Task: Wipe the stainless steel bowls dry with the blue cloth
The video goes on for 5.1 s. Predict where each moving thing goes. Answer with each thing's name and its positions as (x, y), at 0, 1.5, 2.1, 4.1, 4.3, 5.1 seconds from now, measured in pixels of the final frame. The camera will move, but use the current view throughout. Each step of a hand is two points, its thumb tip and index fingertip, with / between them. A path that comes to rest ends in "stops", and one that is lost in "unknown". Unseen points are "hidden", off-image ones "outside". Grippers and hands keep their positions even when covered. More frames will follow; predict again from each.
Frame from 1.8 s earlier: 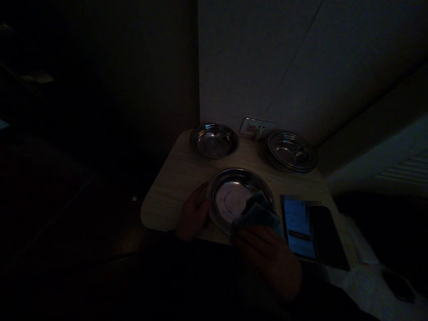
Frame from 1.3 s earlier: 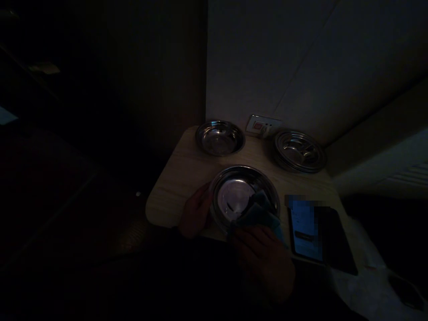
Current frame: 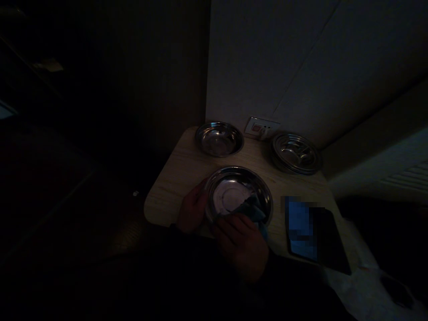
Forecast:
stainless steel bowl: (237, 199) (236, 197) (233, 203) (253, 217) stops
blue cloth: (247, 214) (253, 213) (261, 204) (276, 305) (291, 263) outside
left hand: (209, 189)/(212, 179) (207, 190)/(205, 179) (208, 189)/(205, 179) (305, 259)/(293, 226) (270, 258)/(263, 228) (219, 262)/(219, 228)
right hand: (220, 234)/(214, 231) (239, 244)/(230, 235) (263, 238)/(248, 230) (328, 257)/(296, 234) (342, 227)/(302, 209) (378, 318)/(349, 247)

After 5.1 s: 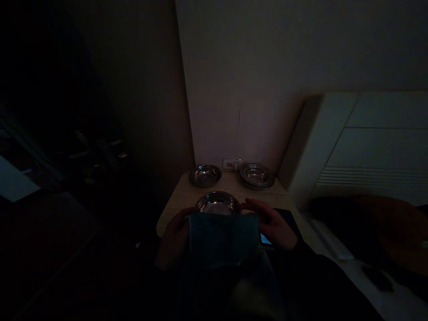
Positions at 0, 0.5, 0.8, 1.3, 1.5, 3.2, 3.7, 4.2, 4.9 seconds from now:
stainless steel bowl: (217, 208) (217, 208) (217, 208) (217, 208) (220, 206) hidden (216, 245) (219, 242) (224, 237)
blue cloth: (223, 239) (226, 239) (232, 248) (263, 230) (271, 231) (227, 260) (261, 240) (232, 244) (237, 228)
left hand: (194, 215)/(197, 210) (193, 214)/(201, 216) (213, 229)/(214, 220) (223, 235)/(222, 222) (224, 236)/(228, 227) unknown
right hand: (252, 222)/(245, 202) (255, 222)/(246, 218) (255, 236)/(240, 218) (273, 221)/(270, 218) (283, 221)/(280, 218) (231, 252)/(229, 221) (274, 217)/(276, 220) (235, 273)/(232, 253) (227, 249)/(220, 236)

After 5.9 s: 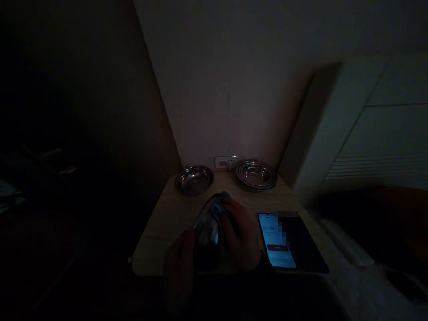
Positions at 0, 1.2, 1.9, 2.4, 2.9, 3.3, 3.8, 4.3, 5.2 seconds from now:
stainless steel bowl: (212, 232) (222, 230) (215, 233) (223, 236) (224, 236) (221, 233) (219, 235) (221, 234) (226, 231)
blue cloth: (222, 214) (231, 212) (212, 218) (228, 216) (229, 216) (222, 218) (218, 215) (225, 220) (232, 234)
left hand: (192, 228)/(201, 236) (205, 235)/(211, 234) (197, 235)/(208, 236) (207, 234)/(216, 235) (206, 240)/(215, 238) (201, 238)/(209, 237) (202, 235)/(210, 235) (204, 237)/(208, 234) (216, 247)/(213, 234)
right hand: (225, 218)/(220, 207) (224, 236)/(216, 227) (216, 226)/(207, 221) (230, 216)/(223, 210) (234, 230)/(227, 221) (219, 234)/(211, 226) (220, 223)/(212, 216) (228, 210)/(220, 204) (232, 228)/(226, 220)

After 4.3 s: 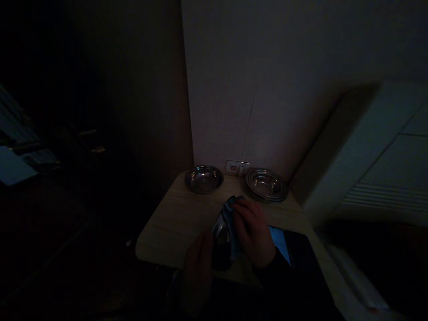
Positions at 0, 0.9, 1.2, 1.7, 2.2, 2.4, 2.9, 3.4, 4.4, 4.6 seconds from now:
stainless steel bowl: (225, 235) (230, 234) (236, 234) (235, 233) (237, 239) (236, 235) (236, 235) (234, 239) (224, 230) (223, 229)
blue cloth: (232, 222) (237, 238) (239, 238) (241, 230) (240, 239) (237, 235) (237, 230) (234, 233) (233, 244) (230, 245)
left hand: (208, 235)/(212, 233) (219, 248)/(216, 234) (224, 247)/(223, 236) (222, 244)/(221, 235) (221, 249)/(220, 237) (223, 257)/(223, 242) (220, 253)/(219, 240) (220, 257)/(218, 244) (212, 246)/(208, 237) (205, 239)/(208, 237)
right hand: (236, 213)/(229, 206) (238, 231)/(233, 223) (237, 231)/(234, 226) (236, 230)/(233, 226) (238, 226)/(237, 225) (233, 226)/(233, 225) (232, 225)/(231, 223) (232, 220)/(232, 220) (235, 251)/(231, 241) (233, 243)/(228, 234)

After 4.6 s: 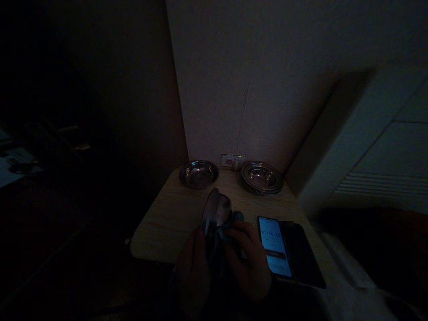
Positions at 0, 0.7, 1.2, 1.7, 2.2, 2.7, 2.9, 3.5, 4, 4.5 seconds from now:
stainless steel bowl: (217, 223) (212, 220) (218, 224) (223, 223) (226, 227) (227, 225) (225, 226) (225, 223) (226, 226) (229, 223)
blue cloth: (225, 239) (216, 234) (219, 236) (224, 231) (234, 232) (229, 223) (224, 219) (232, 219) (224, 222) (237, 211)
left hand: (200, 234)/(203, 232) (194, 232)/(199, 230) (206, 242)/(206, 235) (211, 252)/(210, 238) (210, 248)/(211, 238) (212, 245)/(211, 236) (206, 242)/(208, 235) (208, 245)/(209, 238) (205, 242)/(209, 234) (210, 243)/(212, 236)
right hand: (228, 237)/(223, 228) (219, 228)/(211, 222) (227, 223)/(218, 216) (225, 221)/(218, 218) (232, 217)/(229, 211) (221, 225)/(218, 221) (221, 224)/(216, 217) (218, 229)/(211, 224) (223, 230)/(213, 222) (224, 231)/(214, 223)

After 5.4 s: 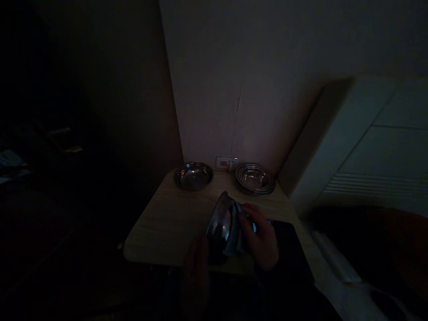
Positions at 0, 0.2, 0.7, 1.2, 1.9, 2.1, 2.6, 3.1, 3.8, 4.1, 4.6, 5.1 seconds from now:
blue cloth: (236, 231) (233, 236) (223, 231) (226, 228) (226, 229) (226, 225) (223, 231) (245, 231) (241, 233) (240, 235) (240, 237) (238, 243)
left hand: (205, 256)/(205, 242) (202, 248)/(203, 233) (212, 250)/(209, 239) (207, 247)/(209, 240) (209, 246)/(209, 240) (210, 249)/(211, 241) (206, 245)/(208, 240) (201, 246)/(203, 241) (206, 238)/(210, 240) (201, 240)/(201, 236) (194, 235)/(199, 232) (197, 236)/(202, 229)
right hand: (241, 216)/(237, 209) (236, 228)/(233, 217) (225, 220)/(220, 214) (227, 219)/(224, 217) (222, 223)/(220, 219) (225, 215)/(225, 214) (222, 217)/(220, 214) (249, 215)/(246, 213) (247, 219)/(244, 215) (246, 221)/(243, 216) (249, 223)/(246, 220) (245, 227)/(241, 221)

